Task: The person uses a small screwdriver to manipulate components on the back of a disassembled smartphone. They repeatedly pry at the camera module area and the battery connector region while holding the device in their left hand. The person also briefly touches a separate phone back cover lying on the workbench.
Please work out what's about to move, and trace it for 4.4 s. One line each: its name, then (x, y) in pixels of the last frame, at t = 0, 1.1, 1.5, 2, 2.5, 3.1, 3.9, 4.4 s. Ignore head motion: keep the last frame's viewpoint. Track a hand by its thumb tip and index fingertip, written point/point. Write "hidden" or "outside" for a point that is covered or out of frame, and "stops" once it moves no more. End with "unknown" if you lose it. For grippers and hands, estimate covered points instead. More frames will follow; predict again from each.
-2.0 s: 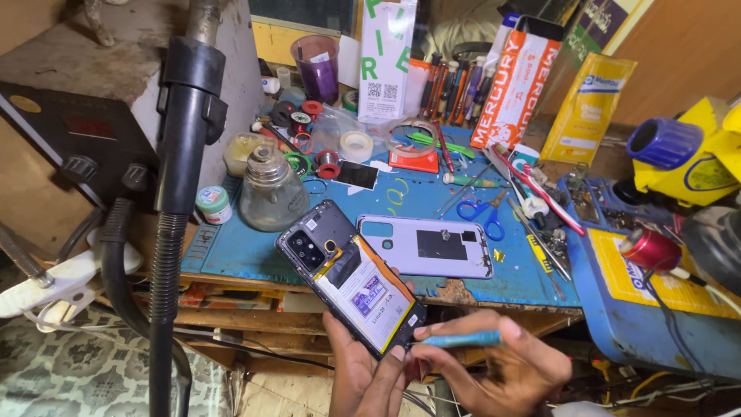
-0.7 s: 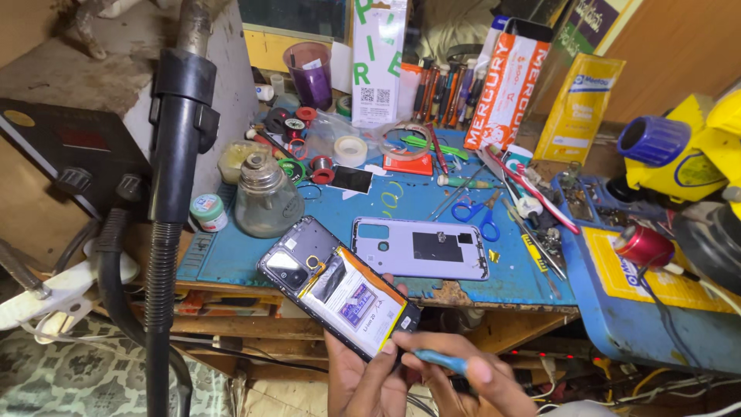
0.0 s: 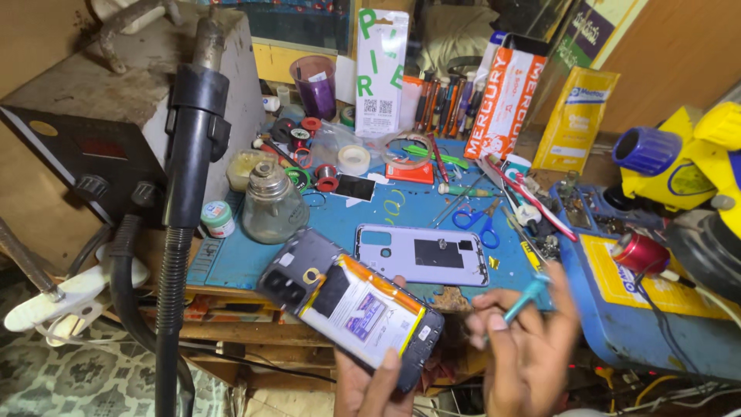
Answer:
opened smartphone with exposed battery: (351, 308) (407, 349) (426, 355) (421, 369) (428, 374) (430, 376) (411, 370) (419, 370)
small teal screwdriver: (521, 303) (467, 252) (458, 256) (430, 293) (441, 300) (451, 302) (453, 336) (448, 352)
left hand: (399, 359)/(352, 294) (367, 360)/(415, 311) (379, 342)/(438, 312) (375, 354)/(439, 337) (380, 366)/(447, 345) (390, 369)/(438, 342) (361, 346)/(419, 320) (371, 347)/(429, 323)
right hand: (486, 324)/(535, 275) (453, 264)/(453, 251) (452, 263)/(455, 251) (424, 309)/(423, 298) (427, 315)/(418, 305) (436, 318)/(425, 310) (455, 348)/(436, 338) (461, 359)/(446, 342)

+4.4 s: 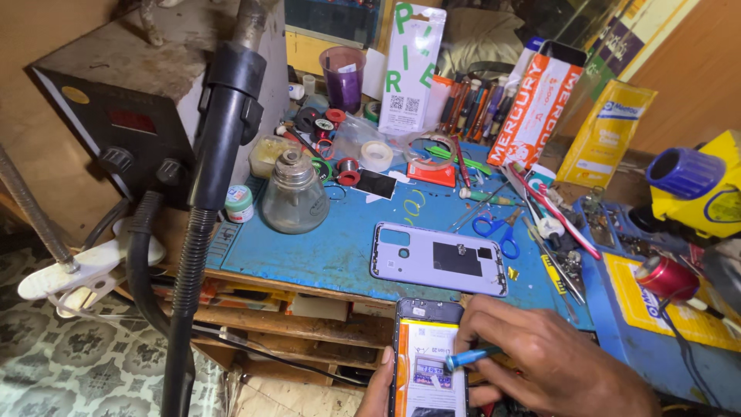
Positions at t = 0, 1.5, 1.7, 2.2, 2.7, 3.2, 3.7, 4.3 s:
opened smartphone with exposed battery: (431, 373) (443, 380) (444, 381) (447, 383) (439, 378) (430, 373) stops
small teal screwdriver: (468, 358) (479, 306) (480, 304) (486, 306) (466, 299) (467, 272) (478, 272) (466, 286)
left hand: (384, 345)/(443, 326) (399, 363)/(454, 345) (405, 364)/(458, 349) (407, 367)/(450, 343) (393, 352)/(452, 339) (385, 348)/(450, 336) stops
right hand: (480, 367)/(467, 348) (457, 323)/(450, 314) (458, 325)/(453, 315) (460, 325)/(459, 314) (449, 323)/(446, 303) (476, 278)/(533, 215) (474, 278)/(500, 230) (445, 306)/(505, 248)

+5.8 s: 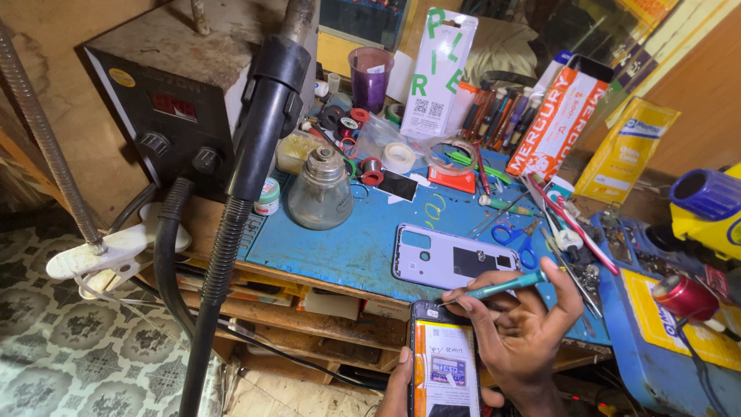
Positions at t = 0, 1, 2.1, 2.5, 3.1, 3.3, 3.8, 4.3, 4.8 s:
small teal screwdriver: (496, 288) (464, 291) (472, 286) (470, 283) (458, 287) (552, 248) (503, 259) (488, 279) (483, 286)
small metal bracket: (480, 256) (480, 256) (480, 256) (480, 256) (480, 256) (480, 256) (473, 259) (466, 262) (457, 265)
left hand: (399, 347)/(462, 340) (396, 345)/(458, 346) (398, 342)/(459, 345) (397, 343)/(460, 348) (397, 341)/(455, 345) (397, 340)/(451, 327) stops
right hand: (469, 301)/(539, 262) (454, 306)/(505, 260) (449, 301)/(499, 255) (449, 303)/(499, 257) (443, 304)/(487, 267) (518, 260)/(553, 225) (485, 265)/(499, 251) (483, 285)/(485, 259) (479, 271)/(475, 255)

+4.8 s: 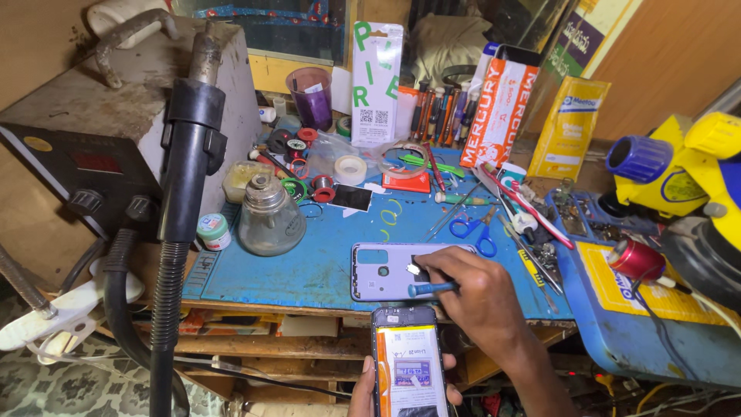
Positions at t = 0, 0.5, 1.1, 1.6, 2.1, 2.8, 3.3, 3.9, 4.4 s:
small teal screwdriver: (434, 287) (447, 267) (497, 251) (479, 245) (401, 252) (432, 257) (502, 194) (515, 189) (485, 270)
small metal bracket: (413, 269) (414, 269) hidden hidden hidden (398, 279) stops
right hand: (429, 272)/(423, 258) (428, 271)/(432, 256) (463, 258)/(462, 254) (456, 262)/(460, 264) (405, 273)/(413, 266) (427, 274)/(435, 261) (480, 210)/(499, 214) (497, 185)/(494, 215) (475, 299)/(469, 284)

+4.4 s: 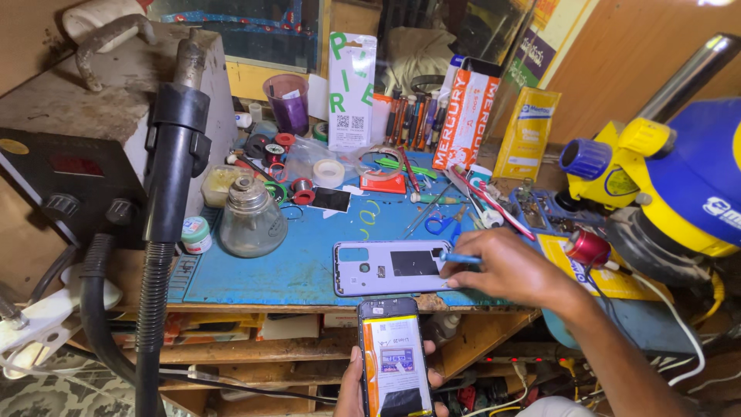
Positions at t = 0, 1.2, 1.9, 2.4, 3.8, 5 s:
small teal screwdriver: (462, 258) (417, 263) (388, 257) (380, 255) (385, 245) (500, 242)
left hand: (353, 345)/(401, 322) (355, 346)/(406, 324) (355, 344)/(409, 325) (356, 344)/(407, 324) (355, 346)/(405, 325) (338, 355)/(394, 316)
right hand: (454, 285)/(448, 272) (413, 274)/(409, 263) (387, 272)/(377, 263) (380, 265)/(376, 252) (379, 269)/(393, 259) (471, 246)/(475, 241)

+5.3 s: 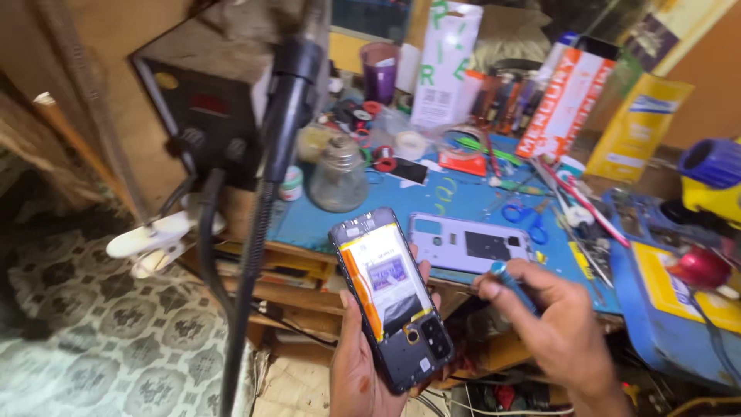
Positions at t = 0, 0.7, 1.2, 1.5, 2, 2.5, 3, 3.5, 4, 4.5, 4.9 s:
opened smartphone with exposed battery: (390, 299) (380, 283) (471, 382) (449, 363) (441, 364) (441, 355) (451, 366) stops
small teal screwdriver: (515, 290) (475, 328) (503, 345) (537, 296) (503, 303) (506, 304) (477, 324) (545, 345) (505, 290) (499, 294) (487, 295)
left hand: (339, 295)/(380, 250) (384, 315)/(354, 256) (472, 365)/(478, 337) (440, 336)/(452, 317) (439, 337)/(442, 315) (418, 321)/(438, 302) (435, 331)/(449, 312) stops
right hand: (484, 292)/(482, 285) (458, 332)/(453, 328) (498, 349)/(501, 339) (507, 294)/(504, 289) (479, 304)/(475, 297) (477, 304)/(476, 294) (464, 326)/(455, 308) (508, 317)/(514, 295) (495, 305)/(559, 254) (482, 306)/(540, 264) (468, 314)/(524, 269)

